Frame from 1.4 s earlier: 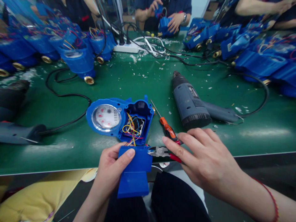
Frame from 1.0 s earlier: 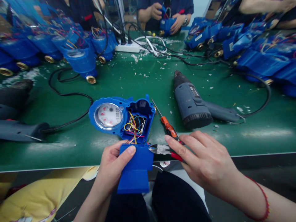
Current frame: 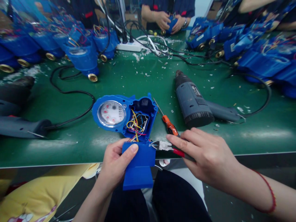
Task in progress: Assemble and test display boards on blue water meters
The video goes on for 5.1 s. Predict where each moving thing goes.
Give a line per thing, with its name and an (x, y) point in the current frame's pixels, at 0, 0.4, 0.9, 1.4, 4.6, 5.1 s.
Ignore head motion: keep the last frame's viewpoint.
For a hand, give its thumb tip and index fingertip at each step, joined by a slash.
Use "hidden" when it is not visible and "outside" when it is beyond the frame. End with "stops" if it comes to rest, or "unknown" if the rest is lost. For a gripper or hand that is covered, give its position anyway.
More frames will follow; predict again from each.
red-handled cutting pliers: (168, 146) (169, 136) (163, 132) (167, 150) (104, 89) (104, 89)
blue cover with LCD display board: (139, 161) (139, 161) (139, 160) (139, 160) (134, 163) (157, 159)
left hand: (142, 145)/(138, 149) (142, 144)/(138, 149) (142, 143)/(140, 148) (143, 144)/(139, 147) (124, 159)/(141, 143) (149, 151)/(149, 132)
right hand: (183, 146)/(169, 138) (173, 142)/(168, 137) (164, 138)/(161, 137) (182, 151)/(170, 131) (157, 164)/(147, 139) (162, 154)/(160, 151)

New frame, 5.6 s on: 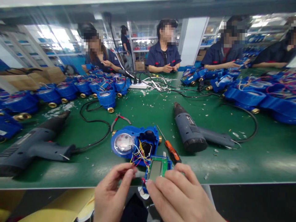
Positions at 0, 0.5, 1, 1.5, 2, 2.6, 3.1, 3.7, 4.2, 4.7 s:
blue water meter body: (135, 144) (139, 147) (131, 147) (129, 145) (131, 142) (129, 144) (128, 149) stops
blue cover with LCD display board: (157, 171) (164, 168) (169, 155) (162, 153) (161, 153) (163, 151) (162, 151) (162, 152) (160, 154) (160, 154)
left hand: (131, 169)/(131, 166) (141, 139)/(139, 128) (131, 151)/(122, 129) (133, 151)/(125, 134) (143, 148)/(144, 154) (148, 156)/(150, 154) unknown
right hand: (162, 192)/(151, 188) (168, 190)/(156, 182) (172, 174)/(163, 166) (167, 164)/(161, 163) (170, 161)/(166, 168) (173, 160)/(171, 164) (173, 160)/(171, 165) (174, 160)/(170, 166) (172, 162)/(170, 169) (171, 162)/(170, 168)

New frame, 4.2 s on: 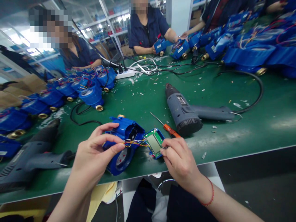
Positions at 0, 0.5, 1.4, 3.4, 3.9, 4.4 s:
blue cover with LCD display board: (154, 143) (155, 143) (154, 145) (154, 136) (153, 136) (155, 147)
left hand: (122, 141)/(122, 146) (98, 146)/(110, 157) (126, 159)/(126, 160) unknown
right hand: (164, 150)/(163, 158) (164, 150)/(163, 157) (162, 154)/(161, 158) (210, 119)/(201, 105) (158, 142)/(148, 125) (156, 156)/(154, 135)

